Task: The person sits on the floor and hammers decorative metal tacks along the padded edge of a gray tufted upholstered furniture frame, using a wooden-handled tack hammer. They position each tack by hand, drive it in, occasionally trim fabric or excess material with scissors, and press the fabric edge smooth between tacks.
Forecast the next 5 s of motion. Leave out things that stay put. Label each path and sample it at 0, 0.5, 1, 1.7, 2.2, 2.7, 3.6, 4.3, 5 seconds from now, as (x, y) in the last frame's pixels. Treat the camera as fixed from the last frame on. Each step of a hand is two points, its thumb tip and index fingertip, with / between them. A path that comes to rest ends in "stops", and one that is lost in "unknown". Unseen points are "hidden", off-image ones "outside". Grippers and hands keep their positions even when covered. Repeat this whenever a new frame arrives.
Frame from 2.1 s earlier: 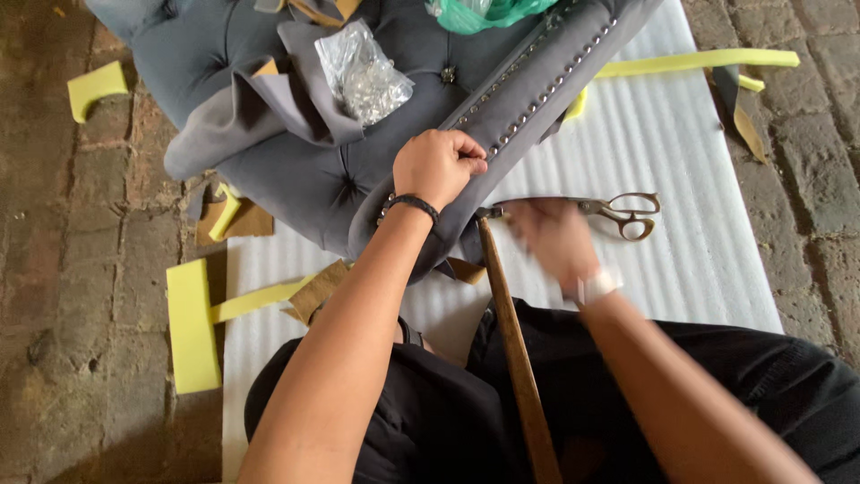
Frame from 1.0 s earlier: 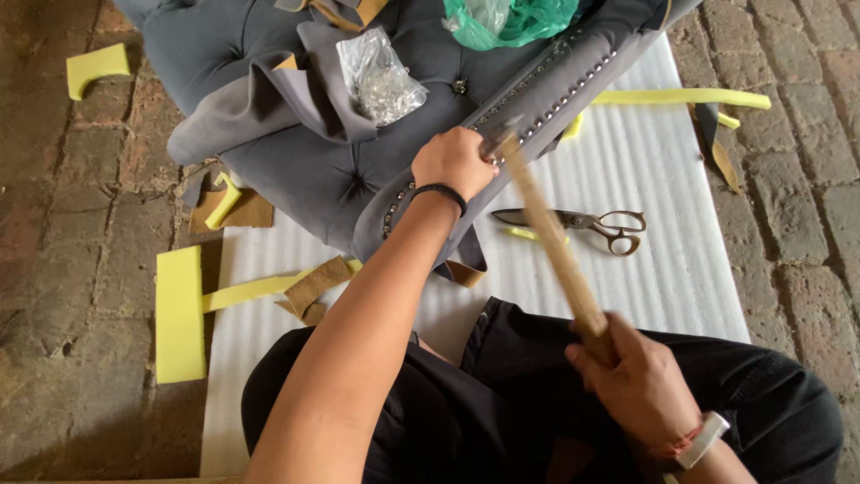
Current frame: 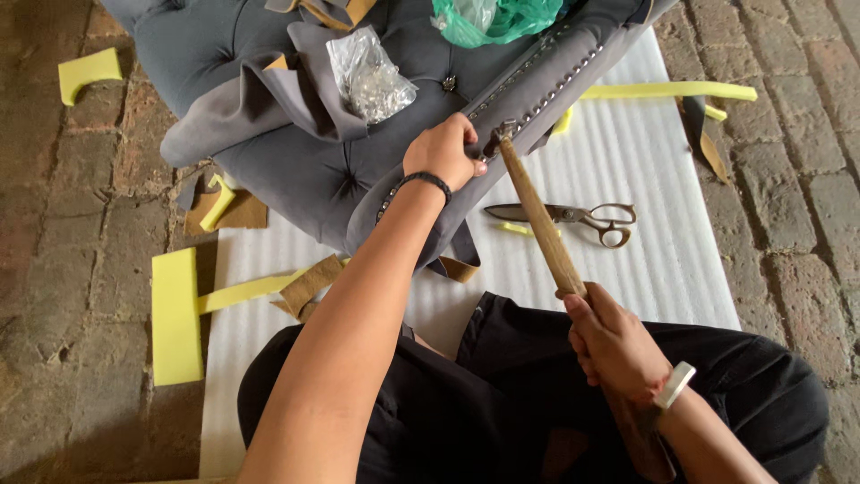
wooden-handled tack hammer: (559, 262) (554, 273) (577, 221) (544, 303) (531, 370) stops
large metal scissors: (570, 214) (570, 214) (570, 214) (570, 214) (570, 217) (567, 240) (519, 262) (487, 264) (518, 254)
left hand: (482, 169)/(468, 144) (464, 163)/(456, 143) (460, 161)/(452, 137) (467, 158)/(459, 145) (453, 156)/(451, 145) (457, 153)/(451, 145) (468, 189)/(462, 149) (460, 184)/(464, 147) (460, 185)/(462, 145)
right hand: (565, 297)/(560, 311) (552, 302)/(554, 317) (583, 307)/(578, 304) (520, 338)/(525, 326) (613, 238)/(603, 224) (573, 273)/(603, 282) (533, 280)/(534, 321) (469, 295)/(473, 322) (503, 293)/(531, 306)

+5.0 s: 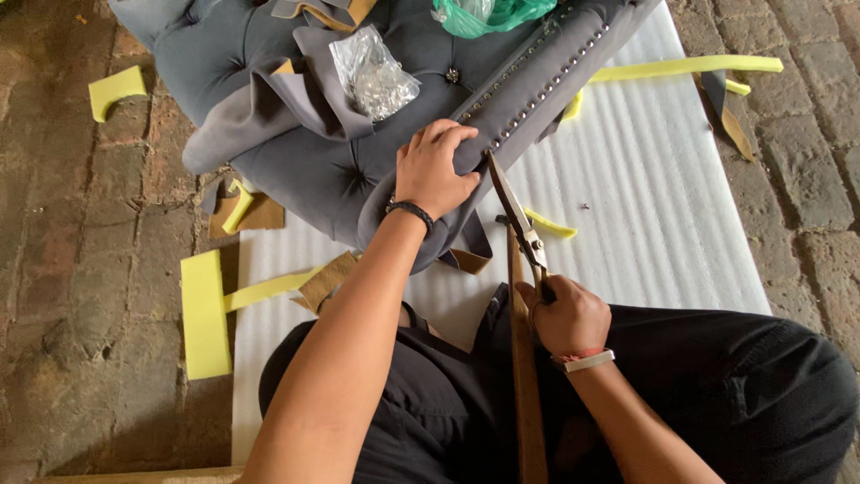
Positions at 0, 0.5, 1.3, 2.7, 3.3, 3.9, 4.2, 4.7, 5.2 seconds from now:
large metal scissors: (529, 242) (517, 253) (509, 254) (474, 252) (484, 253) (480, 255) (477, 252) (488, 239) (591, 182)
left hand: (470, 176)/(470, 135) (465, 163)/(470, 159) (471, 163)/(470, 161) (470, 161)/(468, 161) (474, 153)/(469, 158) (474, 158)/(469, 161) (476, 152)/(469, 154) (457, 120)/(466, 121) (412, 102)/(421, 79)
right hand: (519, 284)/(547, 296) (541, 281)/(532, 315) (540, 275)/(525, 312) (451, 286)/(456, 313) (502, 280)/(484, 314) (494, 282)/(476, 313) (466, 285)/(469, 313) (475, 277)/(493, 283) (612, 212)/(639, 205)

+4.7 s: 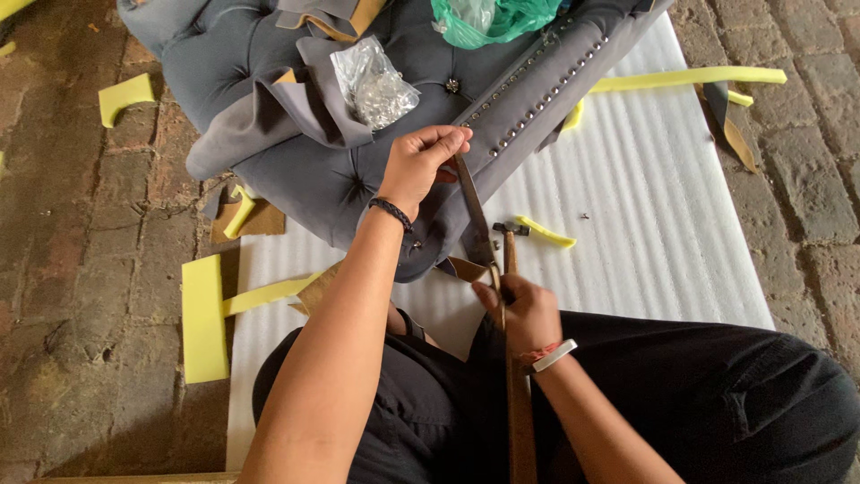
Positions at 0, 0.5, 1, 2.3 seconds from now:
wooden-handled tack hammer: (517, 370) (517, 370) (517, 370) (541, 240)
large metal scissors: (486, 249) (590, 193) (599, 203) (573, 204)
left hand: (457, 131)/(466, 132) (413, 113)/(422, 90) (373, 99)/(382, 76) (427, 82)/(432, 79)
right hand: (474, 287)/(493, 293) (613, 224)/(640, 217) (617, 237)/(635, 223) (513, 254)/(517, 255)

